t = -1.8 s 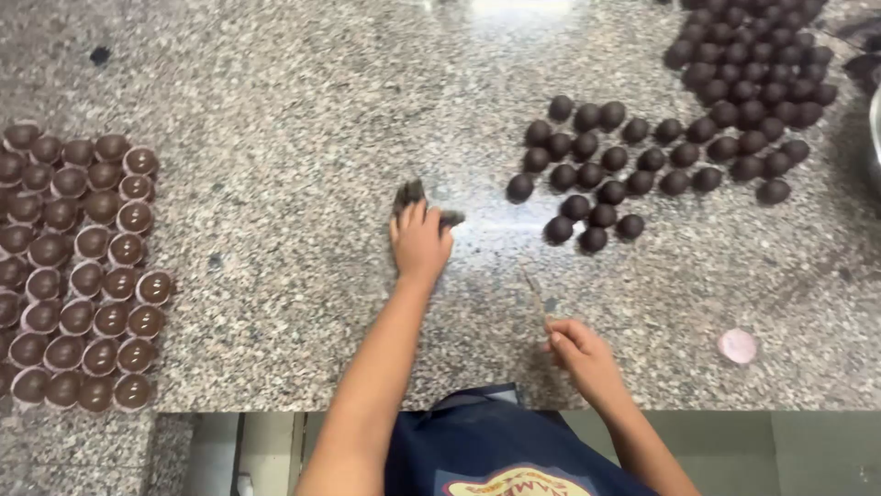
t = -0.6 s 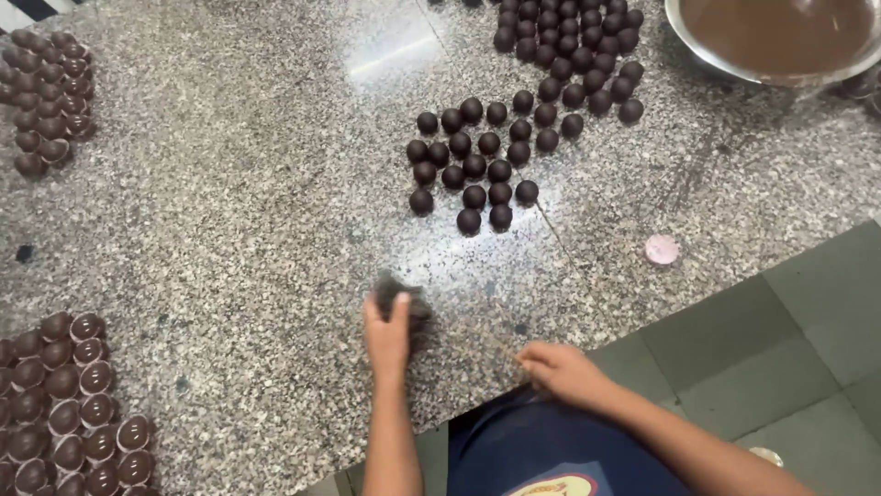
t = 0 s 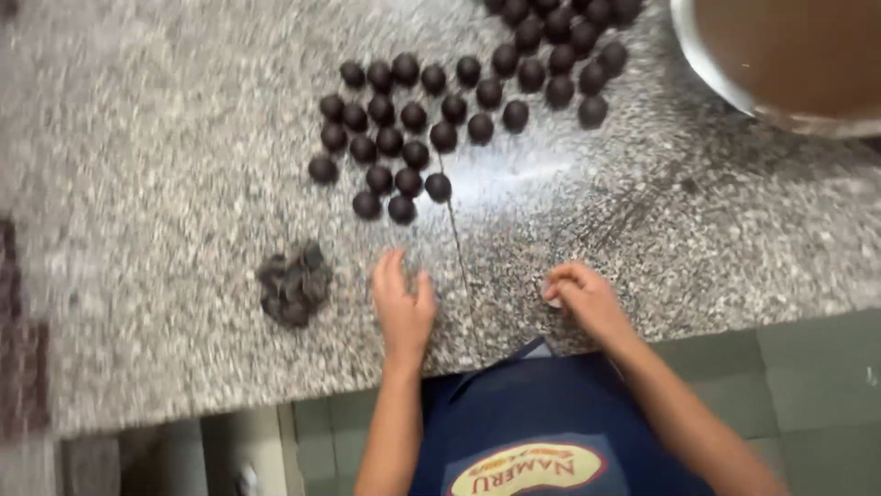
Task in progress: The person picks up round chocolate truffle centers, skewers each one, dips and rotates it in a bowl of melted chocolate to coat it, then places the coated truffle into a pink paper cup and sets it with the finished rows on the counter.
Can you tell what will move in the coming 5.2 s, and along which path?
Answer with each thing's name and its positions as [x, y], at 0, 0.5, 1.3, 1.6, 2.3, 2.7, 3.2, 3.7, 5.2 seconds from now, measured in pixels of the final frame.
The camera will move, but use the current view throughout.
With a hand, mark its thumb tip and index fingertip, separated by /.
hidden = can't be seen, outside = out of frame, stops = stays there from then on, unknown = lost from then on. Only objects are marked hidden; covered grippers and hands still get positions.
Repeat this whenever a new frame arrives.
thin wooden skewer: [450, 263] [496, 207] [470, 188] [473, 196] [728, 131] [856, 41] [814, 53] [836, 55] [856, 51]
round chocolate truffle: [438, 186] [438, 186] [432, 153] [443, 164] [735, 82] [850, 9] [807, 25] [829, 26] [830, 21]
pale pink paper cup: [553, 296] [548, 275] stops
left hand: [423, 274]/[400, 251] [443, 204]/[418, 177] [452, 190]/[431, 153] [453, 197]/[436, 161] [548, 224]/[536, 189] [509, 256]/[494, 230] [480, 260]/[464, 239] [480, 261]/[469, 244] [483, 259]/[474, 241]
right hand: [556, 290]/[548, 286] [521, 223]/[505, 212] [490, 202]/[477, 194] [485, 206]/[476, 196] [738, 159]/[724, 161] [869, 50]/[871, 49] [832, 65]/[842, 52] [858, 65]/[860, 58] [874, 66]/[870, 74]

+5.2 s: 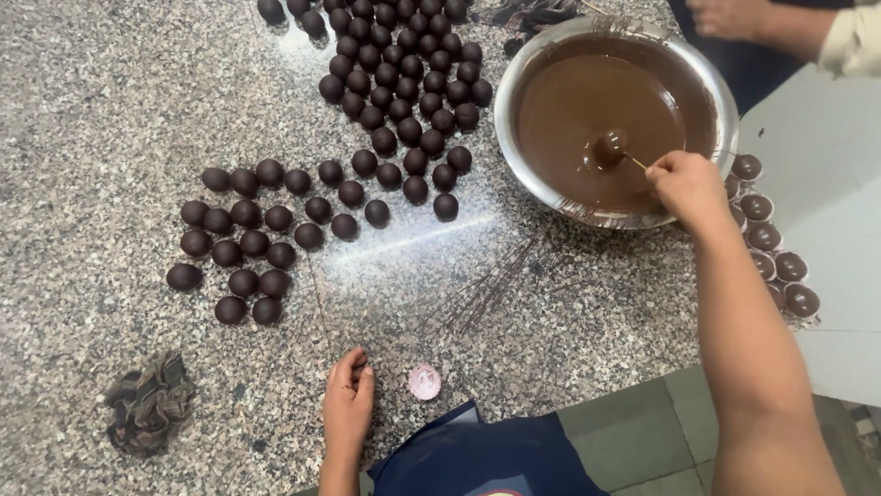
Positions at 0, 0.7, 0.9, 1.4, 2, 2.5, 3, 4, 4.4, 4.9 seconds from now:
thin wooden skewer: [637, 163] [627, 177] [630, 179] [617, 175] [621, 184] [622, 183] [616, 190] [622, 190] stops
round chocolate truffle: [608, 146] [603, 148] [606, 148] [592, 146] [599, 157] [602, 150] [594, 161] [601, 159] stops
pale pink paper cup: [424, 382] [424, 382] [424, 382] [426, 378] [409, 383] [402, 390] stops
left hand: [368, 369]/[359, 350] [390, 375]/[386, 360] [397, 378]/[395, 362] [421, 374]/[407, 376] [402, 377]/[394, 379] [395, 380]/[397, 370] stops
right hand: [651, 175]/[652, 178] [639, 193]/[639, 189] [640, 198]/[642, 191] [630, 198]/[631, 194] [633, 200]/[634, 200] [631, 199]/[635, 198] [627, 204]/[630, 203] [632, 206]/[637, 205] stops

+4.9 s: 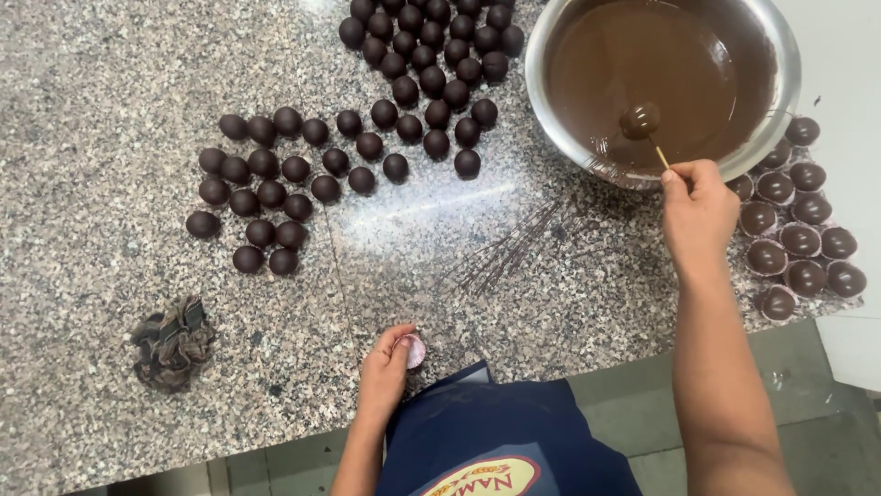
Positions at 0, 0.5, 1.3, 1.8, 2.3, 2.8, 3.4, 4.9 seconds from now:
thin wooden skewer: [661, 156] [656, 153] [652, 162] [655, 164] [642, 179] [516, 268] [454, 311] [7, 354]
round chocolate truffle: [639, 121] [634, 124] [629, 132] [631, 132] [616, 147] [474, 245] [409, 302] outside
pale pink paper cup: [413, 351] [414, 349] [413, 349] [411, 351] [411, 350] [425, 309] [413, 306] outside
left hand: [407, 340]/[413, 330] [407, 341]/[414, 330] [406, 338]/[414, 325] [405, 340]/[413, 326] [405, 340]/[412, 322] [396, 290]/[424, 284] [371, 292]/[405, 277] [18, 402]/[40, 374]
right hand: [669, 173]/[675, 170] [667, 171]/[673, 170] [663, 182]/[669, 180] [665, 182]/[670, 180] [652, 195]/[659, 194] [534, 281]/[531, 274] [468, 319]/[468, 310] [23, 355]/[32, 353]

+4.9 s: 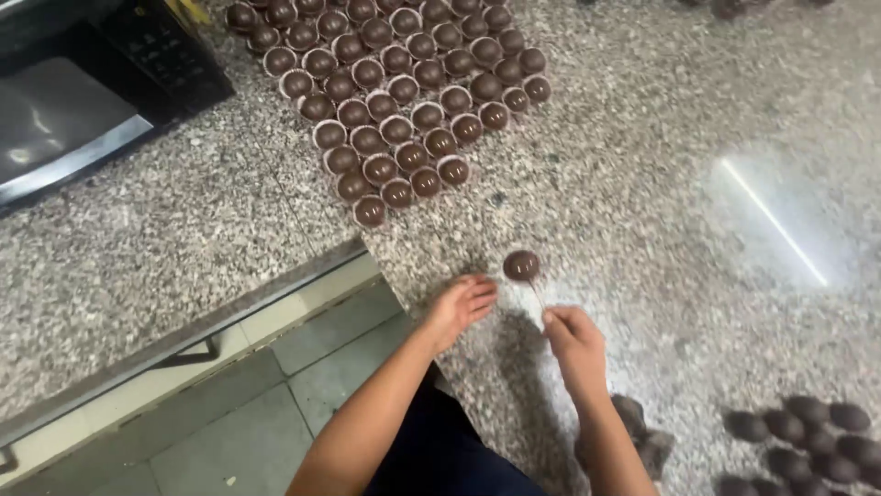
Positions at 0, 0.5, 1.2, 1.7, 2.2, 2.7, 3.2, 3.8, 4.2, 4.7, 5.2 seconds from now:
dark crumpled cloth: [633, 441] [633, 441] [633, 441] [633, 441] [633, 441] [633, 441] [617, 440] outside outside outside outside
thin wooden skewer: [540, 298] [498, 208] [473, 207] [473, 212] [546, 299] [639, 462] outside outside outside outside outside
round chocolate truffle: [520, 265] [480, 178] [449, 173] [446, 175] [484, 171] [484, 171] [484, 171] hidden hidden hidden hidden
pale pink paper cup: [520, 270] [480, 180] [449, 174] [446, 176] [484, 172] [484, 172] [484, 172] hidden hidden hidden hidden
left hand: [467, 279]/[484, 276] [482, 208]/[500, 196] [452, 196]/[470, 182] [449, 197]/[466, 184] [486, 224]/[498, 207] [581, 381]/[598, 352] [594, 441]/[604, 432] outside outside outside/[603, 486] outside
right hand: [547, 317]/[545, 317] [504, 219]/[502, 221] [484, 226]/[488, 224] [483, 233]/[492, 231] [554, 334]/[558, 338] [614, 492]/[612, 479] outside outside outside outside outside

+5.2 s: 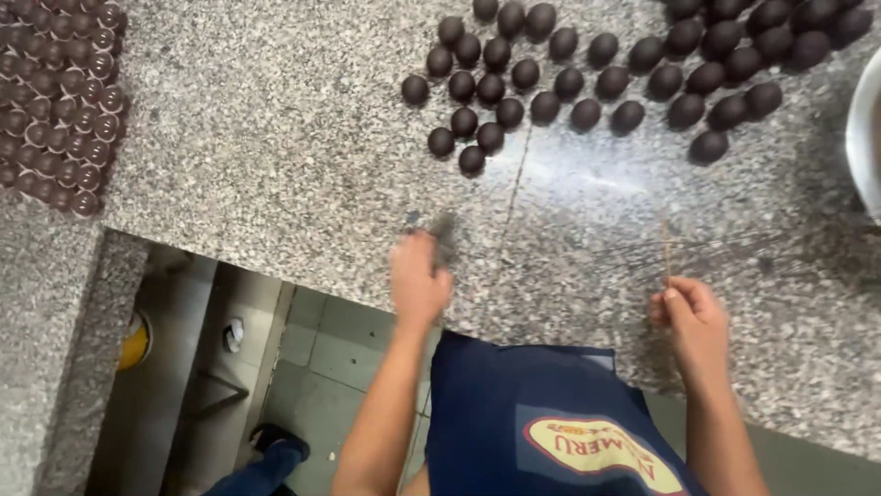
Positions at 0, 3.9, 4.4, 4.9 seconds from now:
left hand: [440, 269]/[427, 234] outside outside outside

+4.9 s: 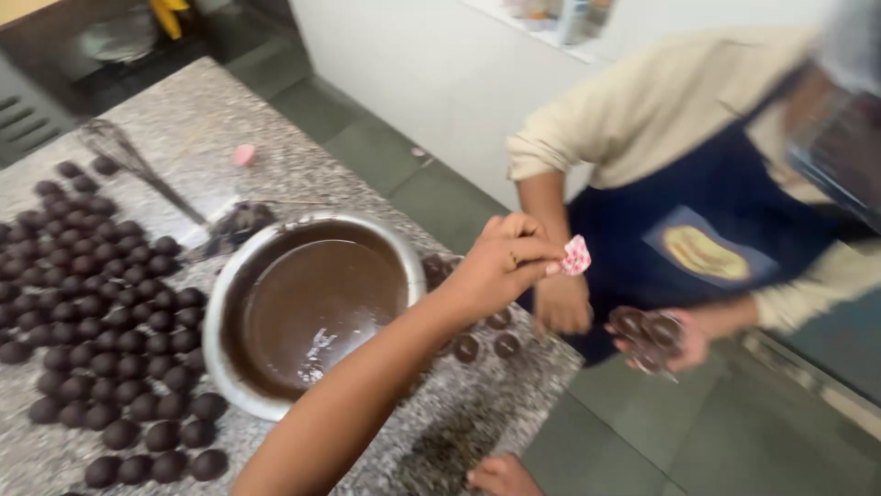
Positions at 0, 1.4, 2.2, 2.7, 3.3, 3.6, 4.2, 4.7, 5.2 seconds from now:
thin wooden skewer: hidden outside outside outside outside outside outside outside [371, 316]
pink patterned paper cup: [575, 255] outside outside outside stops
round chocolate truffle: hidden outside outside outside outside outside outside outside [324, 327]
left hand: [550, 268]/[558, 255] outside outside outside outside outside outside outside outside
right hand: [478, 468]/[480, 483] outside outside outside outside outside outside outside [389, 324]/[386, 316]

